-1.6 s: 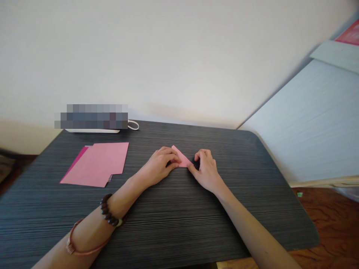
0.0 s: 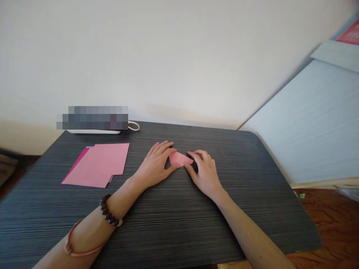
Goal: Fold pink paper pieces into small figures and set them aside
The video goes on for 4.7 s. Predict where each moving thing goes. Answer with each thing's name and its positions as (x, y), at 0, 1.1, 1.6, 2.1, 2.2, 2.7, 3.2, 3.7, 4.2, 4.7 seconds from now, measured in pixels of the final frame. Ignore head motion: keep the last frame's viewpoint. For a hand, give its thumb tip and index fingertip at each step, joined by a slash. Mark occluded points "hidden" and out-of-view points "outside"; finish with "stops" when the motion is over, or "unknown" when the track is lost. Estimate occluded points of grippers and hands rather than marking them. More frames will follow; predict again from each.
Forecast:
left hand: (179, 165)/(178, 151) (175, 163)/(180, 155) (174, 161)/(181, 158) (169, 158)/(172, 159) (169, 159)/(173, 158) (167, 165)/(173, 162) (166, 169)/(173, 164) (167, 171)/(174, 164) (163, 170)/(168, 163) (170, 171)/(177, 164)
right hand: (188, 165)/(188, 154) (187, 162)/(183, 159) (187, 163)/(181, 160) (189, 163)/(181, 160) (190, 163)/(181, 159) (191, 165)/(182, 162) (190, 171)/(185, 164) (189, 171)/(184, 164) (193, 171)/(187, 164) (190, 171)/(182, 162)

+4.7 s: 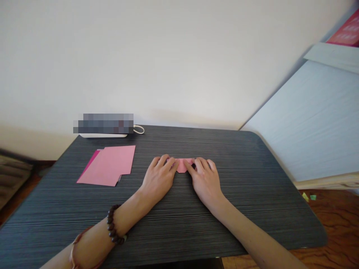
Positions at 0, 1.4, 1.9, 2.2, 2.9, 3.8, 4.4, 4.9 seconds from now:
small folded pink paper: (182, 164) (182, 172) (180, 161) stops
left hand: (174, 170)/(180, 164) (176, 170)/(180, 165) (174, 163)/(176, 165) (171, 165)/(175, 165) (170, 162)/(169, 163) (170, 161)/(166, 163) (169, 161)/(166, 162) (168, 160)/(167, 158)
right hand: (192, 170)/(185, 162) (188, 171)/(189, 169) (188, 166)/(185, 166) (189, 166)/(186, 166) (190, 163)/(191, 166) (191, 162)/(192, 165) (192, 163)/(193, 164) (195, 163)/(194, 162)

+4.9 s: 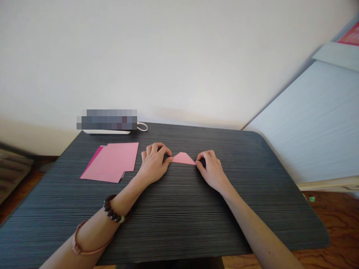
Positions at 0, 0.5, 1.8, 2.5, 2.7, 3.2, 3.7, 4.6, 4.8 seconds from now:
left hand: (171, 158)/(170, 156) (172, 160)/(182, 163) (181, 160)/(178, 161) (174, 159)/(176, 161) (173, 159)/(174, 160) (170, 158)/(171, 159) (165, 155)/(172, 154) (179, 160)/(184, 158) (179, 160)/(184, 158)
right hand: (199, 161)/(198, 160) (198, 164)/(187, 160) (193, 169)/(187, 166) (194, 170)/(187, 166) (195, 170)/(187, 166) (195, 170)/(186, 166) (194, 169)/(186, 166) (193, 163)/(188, 162) (198, 162)/(189, 161)

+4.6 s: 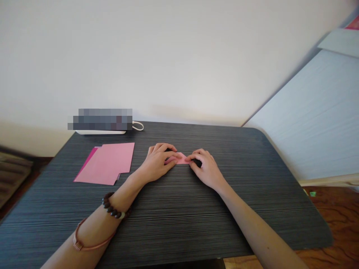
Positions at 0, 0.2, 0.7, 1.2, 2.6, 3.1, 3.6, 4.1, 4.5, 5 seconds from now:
left hand: (177, 160)/(182, 157) (176, 160)/(182, 158) (177, 160)/(182, 151) (181, 160)/(184, 157) (183, 159)/(184, 158) (183, 162)/(186, 160) stops
right hand: (191, 162)/(186, 161) (196, 162)/(187, 160) (188, 162)/(187, 154) (190, 162)/(189, 158) (192, 160)/(187, 158) (190, 162)/(187, 161) (189, 163)/(187, 163) (189, 161)/(189, 157) (189, 162)/(187, 160) (188, 164)/(186, 161)

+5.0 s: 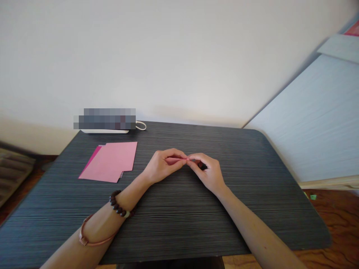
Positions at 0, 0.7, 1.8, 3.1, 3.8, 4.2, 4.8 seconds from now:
small folded pink paper: (176, 159) (176, 160) (172, 166) (169, 175) (172, 169) (174, 164) (174, 164)
left hand: (186, 162)/(187, 159) (185, 163)/(187, 162) (186, 163)/(185, 166) stops
right hand: (189, 163)/(187, 160) (190, 163)/(187, 160) (189, 164)/(187, 164) (188, 170)/(185, 167) (191, 166)/(190, 167) stops

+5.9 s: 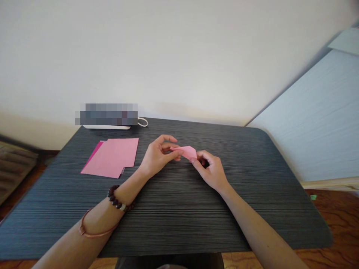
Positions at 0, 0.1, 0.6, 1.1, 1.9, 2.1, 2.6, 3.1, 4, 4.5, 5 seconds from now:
left hand: (183, 153)/(176, 143) (185, 154)/(176, 144) (182, 151)/(178, 149) (180, 151)/(181, 147) (179, 152)/(181, 150) (179, 153)/(181, 152) (179, 152)/(180, 152) (179, 150)/(178, 145) (178, 151)/(180, 145) (173, 151)/(181, 147) (172, 149)/(175, 147)
right hand: (193, 160)/(193, 160) (191, 161)/(190, 158) (193, 159)/(192, 159) (194, 159)/(192, 157) (195, 158)/(192, 156) (196, 157)/(193, 155) (193, 158)/(191, 157) (191, 160)/(192, 162) (192, 160)/(189, 162) (194, 158)/(194, 144) (200, 154)/(204, 147)

